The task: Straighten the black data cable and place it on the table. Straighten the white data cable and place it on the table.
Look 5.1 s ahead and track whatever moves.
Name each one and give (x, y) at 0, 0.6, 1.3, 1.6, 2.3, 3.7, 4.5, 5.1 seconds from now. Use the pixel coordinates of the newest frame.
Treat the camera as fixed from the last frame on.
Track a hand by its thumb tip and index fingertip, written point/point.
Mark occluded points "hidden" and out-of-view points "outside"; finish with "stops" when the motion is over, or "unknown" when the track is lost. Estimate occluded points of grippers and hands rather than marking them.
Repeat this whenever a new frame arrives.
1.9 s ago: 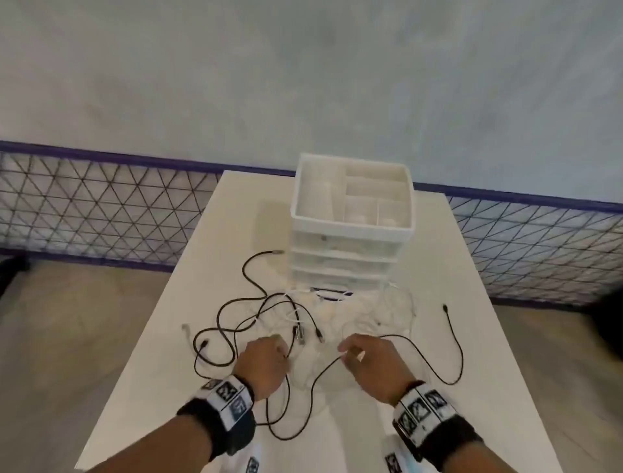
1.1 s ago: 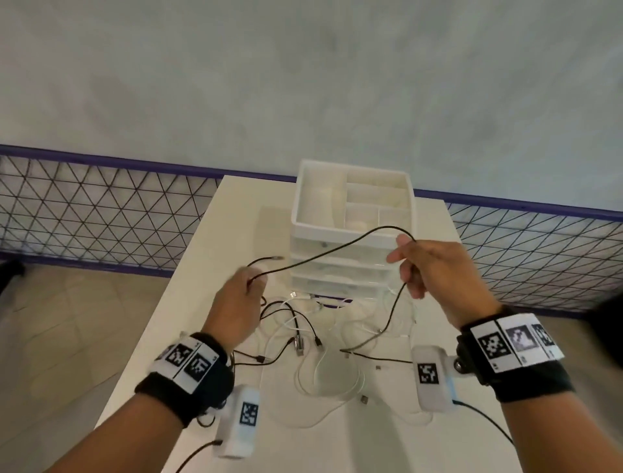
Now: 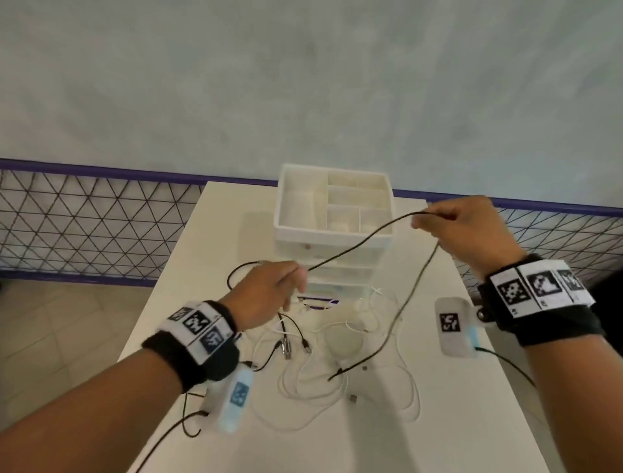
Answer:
bunch of black and white data cables: (326, 322) (319, 332) (324, 311) (332, 277) (319, 296) (322, 314) (306, 310) (315, 329)
left hand: (299, 270)/(300, 292) (276, 313)/(278, 320) (309, 276)/(322, 289) (296, 276)/(312, 284) (226, 261)/(232, 273) (312, 286)/(313, 304) (225, 258)/(226, 278) (275, 290)/(279, 302)
right hand: (412, 216)/(412, 225) (383, 362)/(386, 354) (336, 311)/(332, 311) (367, 289)/(373, 296) (422, 255)/(432, 277) (342, 301)/(340, 306) (446, 263)/(451, 280) (369, 358)/(360, 350)

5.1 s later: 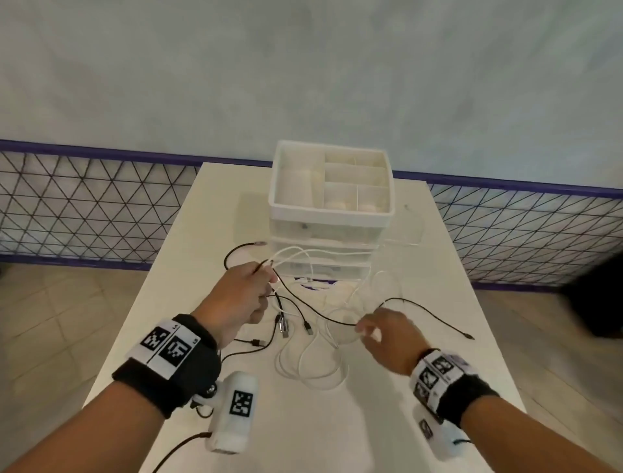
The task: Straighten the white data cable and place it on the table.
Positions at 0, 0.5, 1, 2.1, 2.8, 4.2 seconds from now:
bunch of black and white data cables: (311, 307) (314, 286) (320, 279) (314, 251) (309, 255) (312, 260)
left hand: (270, 268)/(274, 280) (296, 255)/(294, 277) (258, 262)/(265, 279) (274, 217)/(282, 222) (283, 220)/(290, 238) (297, 248)/(308, 270)
right hand: (365, 336)/(356, 329) (320, 256)/(314, 258) (444, 189)/(440, 192) (327, 225)/(339, 242) (317, 273)/(318, 255) (322, 277)/(320, 284)

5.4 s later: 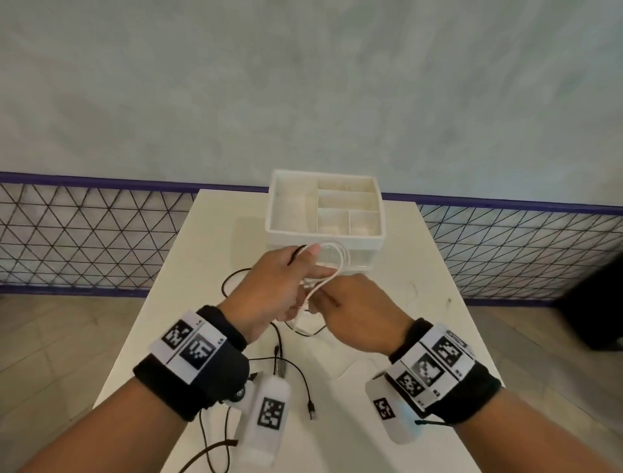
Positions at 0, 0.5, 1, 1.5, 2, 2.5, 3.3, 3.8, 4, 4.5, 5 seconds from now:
bunch of black and white data cables: (321, 273) (297, 277) (302, 282) (309, 303) (302, 268) (333, 269) (325, 269) (322, 302) (318, 297) (319, 287) (320, 299)
left hand: (311, 240)/(324, 257) (242, 213)/(237, 236) (235, 232)/(239, 252) (278, 265)/(280, 289) (256, 273)/(218, 301) (259, 300)/(240, 329) (313, 263)/(326, 272) (261, 305)/(252, 330) (267, 284)/(267, 306) (288, 269)/(286, 296) (271, 296)/(262, 325)
right hand: (312, 286)/(316, 312) (380, 284)/(385, 301) (444, 231)/(439, 234) (380, 248)/(394, 222) (356, 271)/(370, 278) (408, 245)/(413, 217) (352, 264)/(344, 272) (474, 227)/(471, 223) (396, 267)/(400, 257) (345, 249)/(348, 251) (441, 203)/(435, 202)

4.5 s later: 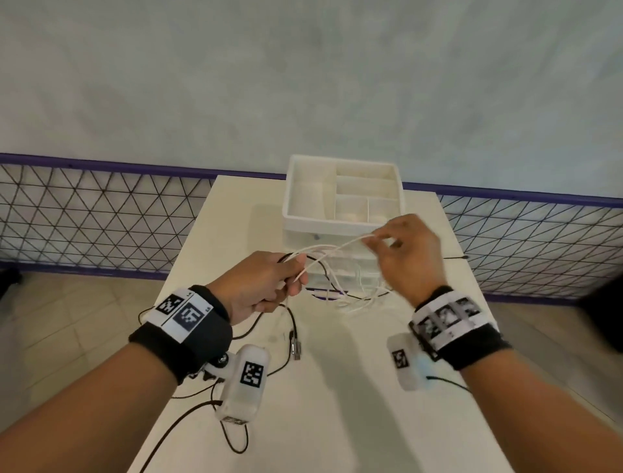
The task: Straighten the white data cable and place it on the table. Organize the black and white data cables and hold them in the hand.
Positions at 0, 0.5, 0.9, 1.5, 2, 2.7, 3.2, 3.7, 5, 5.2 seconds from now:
bunch of black and white data cables: (336, 273) (336, 285) (320, 286) (300, 313) (318, 302) (364, 272) (372, 267) (362, 262) (367, 276) (342, 286)
left hand: (305, 254)/(303, 281) (288, 281)/(278, 308) (306, 277)/(294, 299) (282, 304)/(276, 320) (192, 384)/(196, 386) (246, 252)/(235, 247) (326, 259)/(322, 266) (357, 279)/(361, 285) (270, 339)/(266, 339) (312, 284)/(311, 274)
right hand: (363, 236)/(366, 238) (466, 191)/(459, 189) (335, 299)/(322, 240) (289, 320)/(302, 328) (301, 304)/(308, 323) (345, 270)/(344, 282) (354, 268)/(356, 272) (349, 241)/(349, 263) (353, 264)/(360, 282) (335, 263)/(333, 276)

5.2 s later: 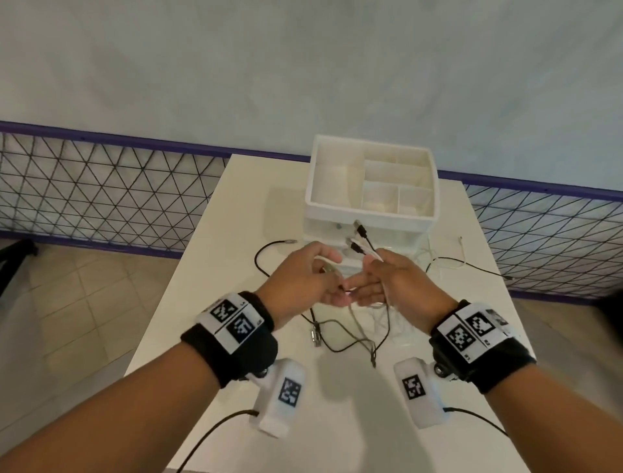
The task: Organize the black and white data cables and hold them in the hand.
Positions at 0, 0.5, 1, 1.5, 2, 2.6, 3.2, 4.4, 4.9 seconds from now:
bunch of black and white data cables: (370, 283) (398, 296) (404, 289) (367, 271) (368, 280) (373, 307) (357, 269) (346, 253) (348, 259)
left hand: (338, 279)/(336, 268) (302, 301)/(314, 288) (316, 294)/(313, 303) (361, 264)/(369, 277) (316, 224)/(355, 274) (407, 258)/(370, 285) (309, 205)/(293, 233) (282, 180)/(275, 210) (304, 202)/(297, 237)
right hand: (363, 257)/(361, 272) (386, 285)/(392, 303) (389, 283)/(392, 291) (345, 279)/(353, 277) (366, 304)/(358, 289) (370, 280)/(371, 259) (437, 299)/(437, 319) (446, 280)/(451, 306) (431, 284)/(437, 227)

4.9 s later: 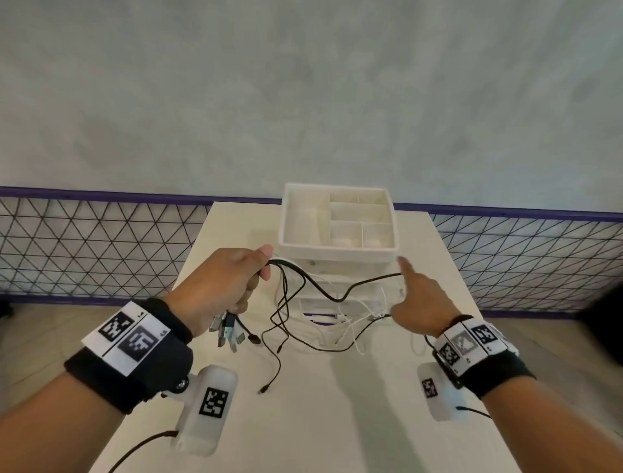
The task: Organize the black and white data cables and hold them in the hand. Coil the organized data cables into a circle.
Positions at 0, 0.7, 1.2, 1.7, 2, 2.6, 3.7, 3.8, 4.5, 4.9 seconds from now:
bunch of black and white data cables: (316, 293) (308, 299) (314, 320) (350, 282) (345, 280) (339, 278) (392, 334) (390, 332) (387, 374) (394, 333)
left hand: (270, 245)/(266, 277) (269, 296)/(263, 321) (227, 335)/(226, 312) (337, 271)/(322, 300) (308, 238)/(288, 267) (278, 234)/(257, 262) (375, 354)/(350, 366) (351, 352)/(327, 364) (328, 341)/(316, 357) (376, 338)/(360, 346)
right hand: (396, 310)/(397, 257) (330, 306)/(365, 315) (368, 297)/(384, 314) (376, 300)/(377, 289) (405, 338)/(410, 353) (430, 336)/(440, 349) (433, 297)/(428, 285) (452, 282)/(445, 272) (422, 351)/(417, 351) (356, 358)/(341, 337)

